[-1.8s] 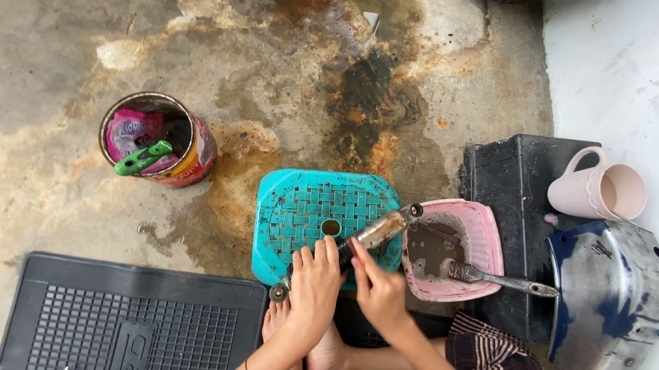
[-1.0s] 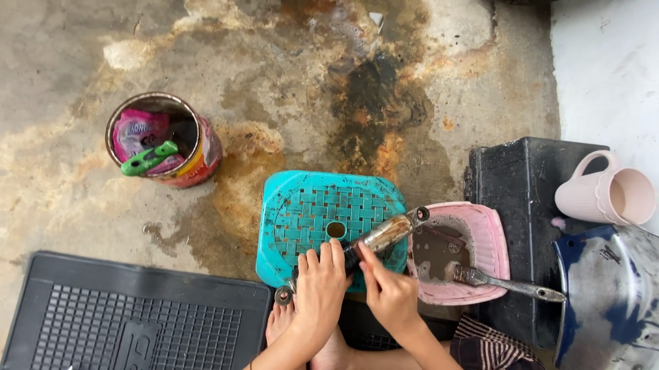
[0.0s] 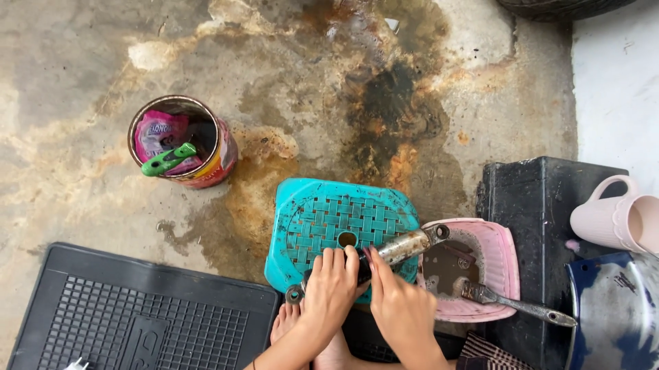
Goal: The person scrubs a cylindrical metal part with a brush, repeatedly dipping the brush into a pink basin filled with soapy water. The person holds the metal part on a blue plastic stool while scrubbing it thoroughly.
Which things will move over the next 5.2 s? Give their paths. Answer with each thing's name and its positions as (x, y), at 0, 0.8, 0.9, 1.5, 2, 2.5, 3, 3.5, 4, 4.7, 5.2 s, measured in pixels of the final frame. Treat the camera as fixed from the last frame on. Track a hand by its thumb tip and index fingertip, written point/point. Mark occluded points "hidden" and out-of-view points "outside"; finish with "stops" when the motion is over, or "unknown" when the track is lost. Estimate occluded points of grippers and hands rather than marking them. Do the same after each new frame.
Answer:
small folded reddish sandpaper: (368, 253) (373, 260) (368, 254) (368, 247) (367, 244) (367, 245) (373, 252) (374, 256) (376, 255) (415, 226) (381, 252)
left hand: (369, 272)/(346, 248) (369, 279)/(347, 249) (369, 277)/(347, 248) (364, 266)/(351, 247) (360, 263)/(353, 254) (357, 265)/(352, 255) (371, 277)/(354, 256) (368, 276)/(352, 254) (370, 273)/(352, 254) (370, 277)/(353, 248) (366, 279)/(355, 251)
right hand: (372, 270)/(372, 251) (379, 274)/(379, 256) (373, 266)/(374, 250) (373, 255)/(374, 244) (370, 254)/(372, 243) (370, 254)/(373, 245) (379, 271)/(377, 250) (379, 277)/(381, 257) (379, 273)/(382, 255) (420, 244)/(422, 225) (389, 269)/(385, 252)

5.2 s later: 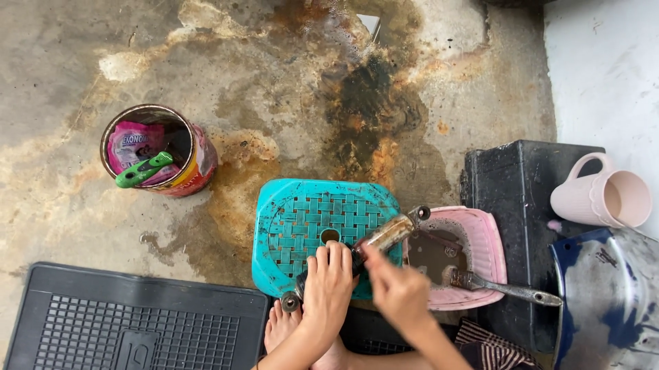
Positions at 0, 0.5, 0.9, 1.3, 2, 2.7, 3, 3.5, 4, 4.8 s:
rusty metal shock absorber: (358, 255) (353, 252) (350, 244) (348, 246) stops
small folded reddish sandpaper: (361, 248) (454, 226) (440, 227) (399, 222) (351, 242) (391, 205) (383, 210) (387, 205) (376, 221) hidden
left hand: (353, 276)/(338, 249) (360, 273)/(329, 250) (350, 266)/(330, 230) (353, 263)/(328, 236) (350, 261)/(326, 238) (356, 259)/(327, 237) (355, 260)/(326, 239) stops
right hand: (371, 264)/(365, 247) (460, 231)/(453, 224) (444, 240)/(440, 226) (400, 232)/(400, 221) (354, 255)/(355, 241) (396, 214)/(396, 205) (386, 217)/(382, 211) (391, 215)/(390, 210) (379, 232)/(377, 222) (362, 247)/(359, 232)

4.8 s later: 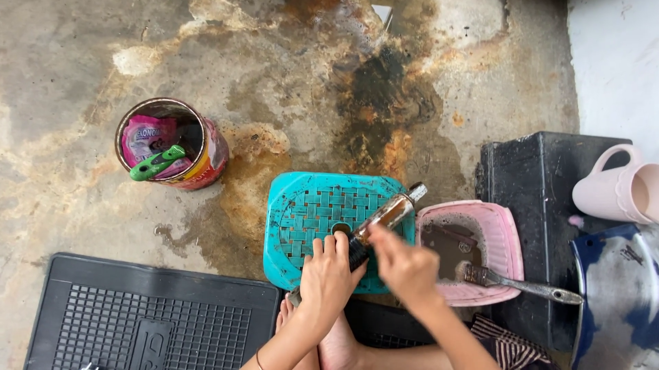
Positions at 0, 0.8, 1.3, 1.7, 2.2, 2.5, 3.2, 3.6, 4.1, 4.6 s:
small folded reddish sandpaper: hidden (366, 239) hidden hidden hidden hidden hidden (395, 207) (360, 237) (384, 216)
right hand: (374, 241)/(371, 226) (370, 252)/(371, 237) (388, 232)/(383, 220) (380, 246)/(373, 232) (380, 241)/(370, 229) (384, 237)/(379, 221) (380, 236)/(373, 227) (400, 219)/(397, 208) (365, 250)/(363, 233) (389, 228)/(384, 213)

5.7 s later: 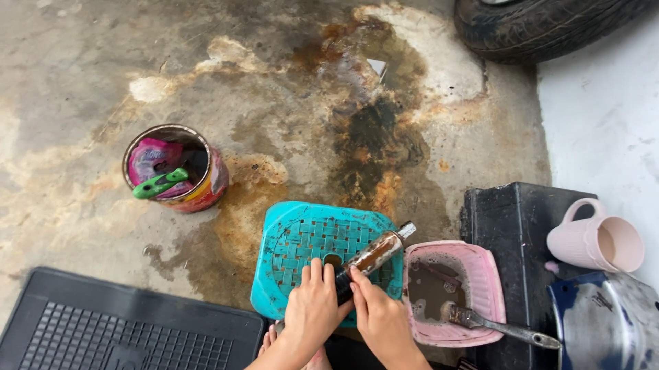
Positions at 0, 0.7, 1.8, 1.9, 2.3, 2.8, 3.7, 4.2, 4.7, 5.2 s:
rusty metal shock absorber: (346, 277) (342, 278) (341, 278) (341, 279) (342, 280) (341, 280) (335, 264) (331, 263) stops
small folded reddish sandpaper: (350, 271) (350, 272) (381, 239) (345, 268) hidden hidden (390, 229) (387, 224) (381, 221) (364, 233)
left hand: (355, 294)/(328, 272) (349, 297)/(326, 276) (352, 296)/(325, 274) (348, 299)/(326, 279) (351, 298)/(325, 279) (349, 298)/(325, 278) (343, 284)/(322, 255) (340, 283)/(318, 254) (335, 277)/(314, 251) (336, 278)/(315, 254)
right hand: (353, 291)/(352, 267) (355, 287)/(351, 270) (386, 250)/(385, 235) (352, 285)/(347, 263) (373, 265)/(366, 250) (369, 275)/(362, 255) (396, 242)/(392, 228) (390, 239)/(389, 226) (383, 237)/(382, 222) (369, 247)/(363, 230)

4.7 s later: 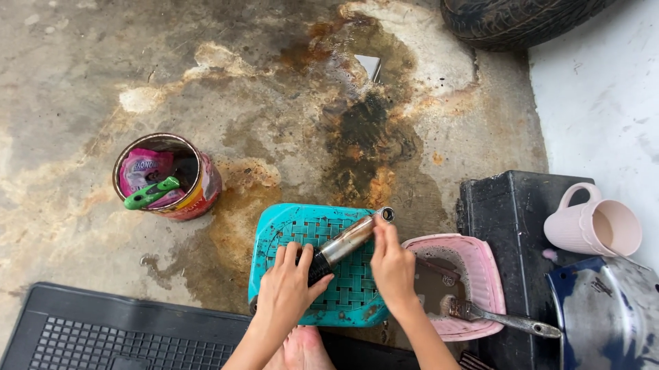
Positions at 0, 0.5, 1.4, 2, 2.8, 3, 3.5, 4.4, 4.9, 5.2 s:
rusty metal shock absorber: (323, 259) (323, 261) (327, 264) (331, 266) (336, 276) stops
small folded reddish sandpaper: (375, 219) (357, 231) (362, 230) (366, 229) (373, 230) (374, 231) (375, 231) stops
left hand: (331, 276)/(309, 252) (331, 278)/(309, 254) (335, 283)/(312, 256) (336, 286)/(316, 258) (331, 287)/(324, 279) (338, 293)/(323, 279) (325, 284)/(323, 279) stops
right hand: (377, 234)/(375, 219) (363, 245)/(357, 229) (363, 244)/(355, 234) (372, 236)/(366, 226) (366, 258)/(361, 241) (378, 246)/(377, 228) (371, 250)/(366, 233) (382, 243)/(380, 230) (372, 254)/(365, 238) (384, 243)/(381, 231)

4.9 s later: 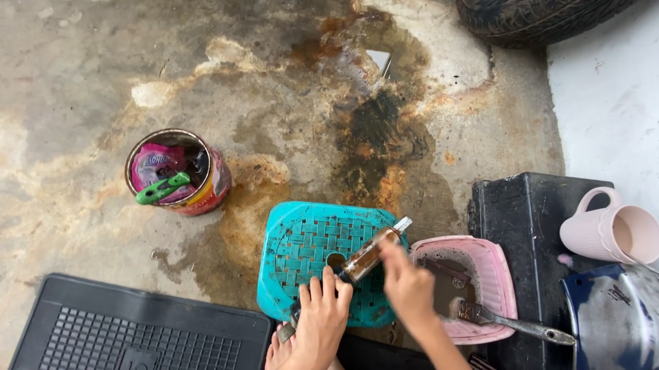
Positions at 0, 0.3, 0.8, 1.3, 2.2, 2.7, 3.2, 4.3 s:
small folded reddish sandpaper: (394, 232) (395, 232) (372, 249) (347, 267) (354, 265) (358, 264) hidden (383, 232)
right hand: (386, 255)/(379, 239) (399, 245)/(395, 232) (367, 271)/(360, 250) (357, 286)/(353, 264) (374, 267)/(369, 249) (363, 282)/(362, 260) (382, 263)/(377, 242) (391, 239)/(387, 235)

